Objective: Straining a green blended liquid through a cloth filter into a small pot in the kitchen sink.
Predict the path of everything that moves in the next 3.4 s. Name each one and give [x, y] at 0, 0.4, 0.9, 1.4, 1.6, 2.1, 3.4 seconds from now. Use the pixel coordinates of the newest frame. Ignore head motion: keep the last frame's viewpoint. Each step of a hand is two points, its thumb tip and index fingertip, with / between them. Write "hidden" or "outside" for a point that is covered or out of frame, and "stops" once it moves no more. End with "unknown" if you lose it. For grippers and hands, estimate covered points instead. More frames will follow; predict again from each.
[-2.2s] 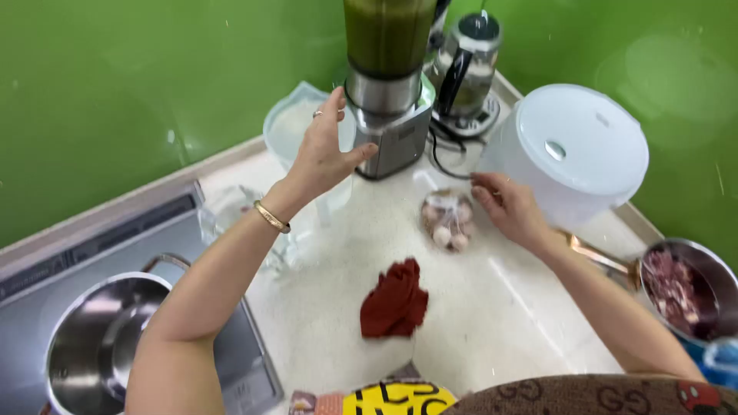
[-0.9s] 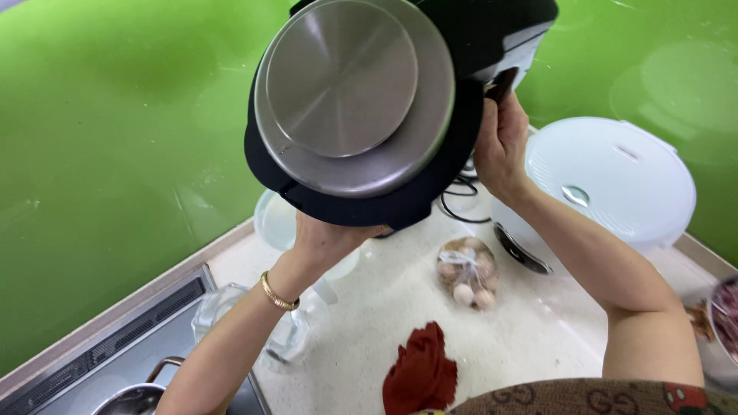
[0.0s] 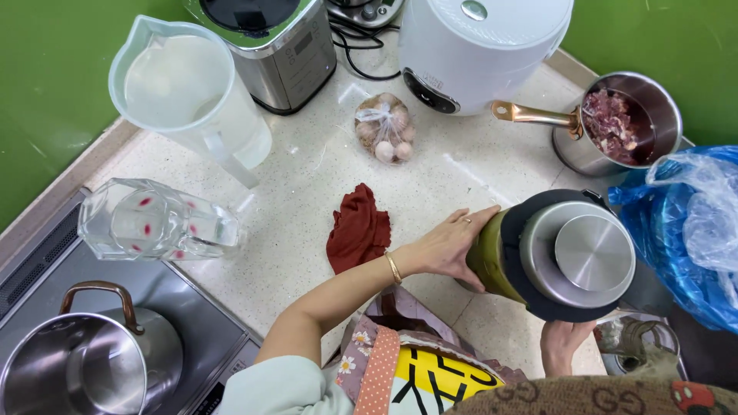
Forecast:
glass blender jar with black handle: [502, 254] [483, 252] [512, 274] [511, 301] [525, 301] [572, 264] outside
black and steel blender lid: [573, 254] [566, 253] [582, 271] [608, 299] [618, 294] [716, 256] outside
red rag: [359, 231] [327, 183] [339, 152] stops
left hand: [481, 292]/[495, 205] [323, 182]/[302, 153] [389, 194]/[378, 169] [556, 404]/[568, 379] [540, 361]/[543, 334] [506, 306]/[494, 299] outside
right hand: [570, 301]/[567, 294] [666, 326]/[711, 272] [577, 332]/[632, 323] [557, 363]/[629, 314] [576, 357]/[636, 297] [693, 343]/outside outside

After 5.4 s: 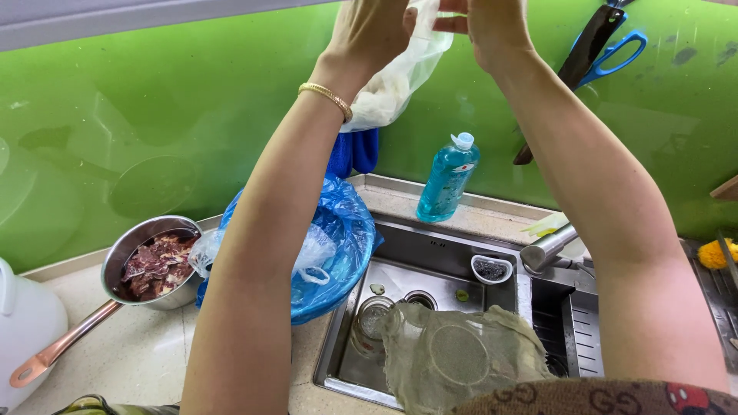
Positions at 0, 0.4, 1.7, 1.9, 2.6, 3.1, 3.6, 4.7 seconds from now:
clear disposable glove: hidden [522, 27] [549, 84] [518, 224] [417, 354] outside outside outside
right hand: outside outside [674, 17]/[652, 32] [583, 188]/[573, 200] [442, 321]/[435, 324] outside outside outside

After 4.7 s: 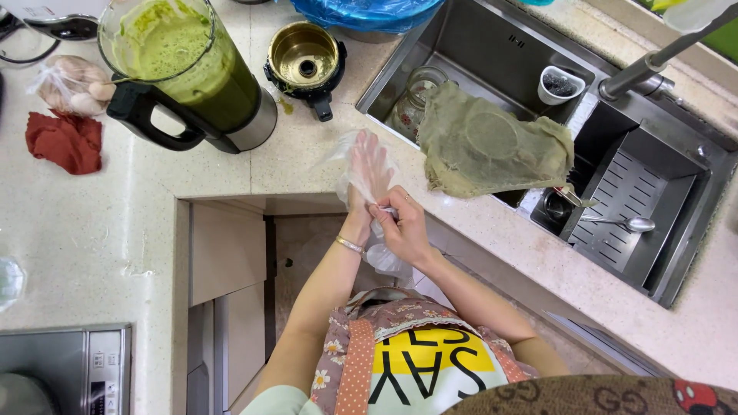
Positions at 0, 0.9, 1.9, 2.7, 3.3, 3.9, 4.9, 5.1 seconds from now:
clear disposable glove: [363, 173] [386, 162] [392, 184] hidden hidden hidden hidden hidden
clear disposable glove: [390, 256] [411, 234] [387, 286] [435, 207] [361, 196] [377, 229] [362, 218] [380, 194]
left hand: [352, 153]/[365, 134] [408, 157]/[401, 144] [420, 151]/[421, 114] [430, 212]/[434, 195] [322, 194]/[324, 180] [384, 235]/[383, 228] [401, 247]/[407, 241] [405, 252]/[412, 248]
right hand: [373, 208]/[379, 209] [401, 187]/[411, 182] [368, 231]/[373, 224] [474, 147]/[447, 143] [406, 226]/[403, 221] [378, 219]/[392, 207] [393, 239]/[385, 213] [416, 210]/[400, 191]

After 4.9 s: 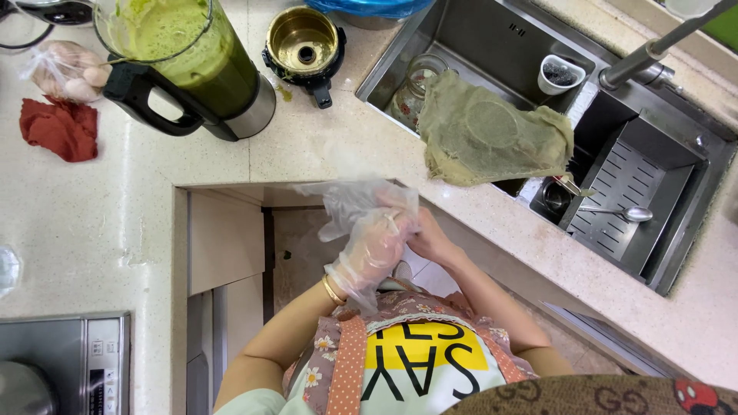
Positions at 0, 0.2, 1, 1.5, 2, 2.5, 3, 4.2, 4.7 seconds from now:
clear disposable glove: [363, 202] [382, 177] [420, 173] [421, 175] [409, 173] [407, 124] [431, 130] hidden hidden
left hand: [404, 229]/[409, 223] [407, 235]/[414, 230] [452, 242]/[458, 237] [462, 247]/[463, 241] [466, 252]/[464, 246] [447, 192]/[441, 166] [452, 190]/[454, 190] [353, 98]/[347, 71] [320, 49]/[293, 15]
right hand: [395, 223]/[386, 197] [418, 194]/[402, 175] [444, 145]/[407, 136] [446, 144]/[402, 128] [441, 126]/[384, 120] [367, 148]/[374, 96] [411, 116]/[407, 76] outside outside

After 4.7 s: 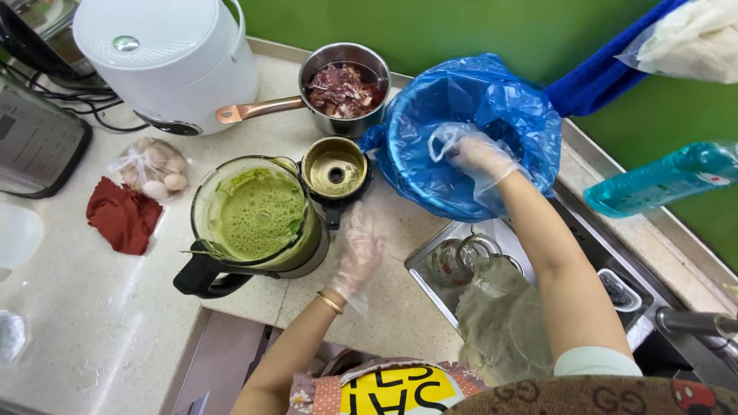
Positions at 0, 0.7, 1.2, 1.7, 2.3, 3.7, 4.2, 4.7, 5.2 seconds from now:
glass blender jar with black handle: [259, 221] [259, 220] [289, 252] [483, 318] [536, 304] [510, 301] [517, 300] [444, 246] [356, 230]
olive cloth filter: [504, 323] [504, 323] [523, 339] [530, 338] [603, 357] [603, 357] [603, 357] [536, 324] [549, 328]
left hand: [386, 242]/[371, 208] [232, 279]/[230, 274] [265, 315]/[268, 304] [472, 361]/[474, 354] [548, 329]/[535, 306] [552, 315]/[545, 300] [526, 316]/[521, 295] [430, 292]/[427, 272] [343, 285]/[349, 282]
right hand: [450, 159]/[444, 153] [360, 282]/[356, 265] [557, 346]/[577, 324] [573, 347]/[579, 347] [737, 295]/outside [546, 364]/[544, 335] [553, 386]/[543, 371] [577, 284]/[561, 288] [554, 278]/[551, 278]

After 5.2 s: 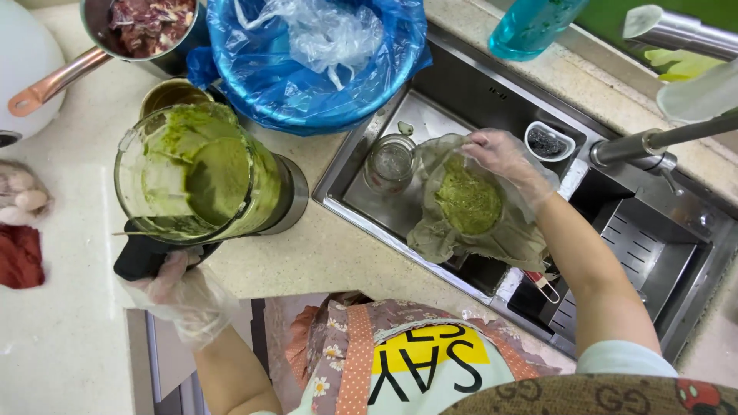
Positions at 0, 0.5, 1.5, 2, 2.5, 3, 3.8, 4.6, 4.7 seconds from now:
olive cloth filter: [473, 205] [470, 205] [493, 216] [478, 219] [473, 224] [479, 222] [472, 221] [489, 219] [490, 215]
left hand: [178, 255]/[180, 250] [417, 217]/[409, 194] [461, 211]/[476, 201] [444, 214]/[442, 200] [445, 225]/[445, 226] [449, 219]/[458, 202] [452, 232]/[446, 216] [492, 210]/[490, 182] [482, 226]/[500, 174]
right hand: [463, 153]/[462, 154] [471, 162]/[468, 158] [507, 210]/[501, 191] [522, 208]/[524, 201] [502, 248]/[517, 232] [516, 231]/[516, 206] [482, 213]/[487, 200] [492, 203]/[494, 191] [499, 195]/[495, 189]

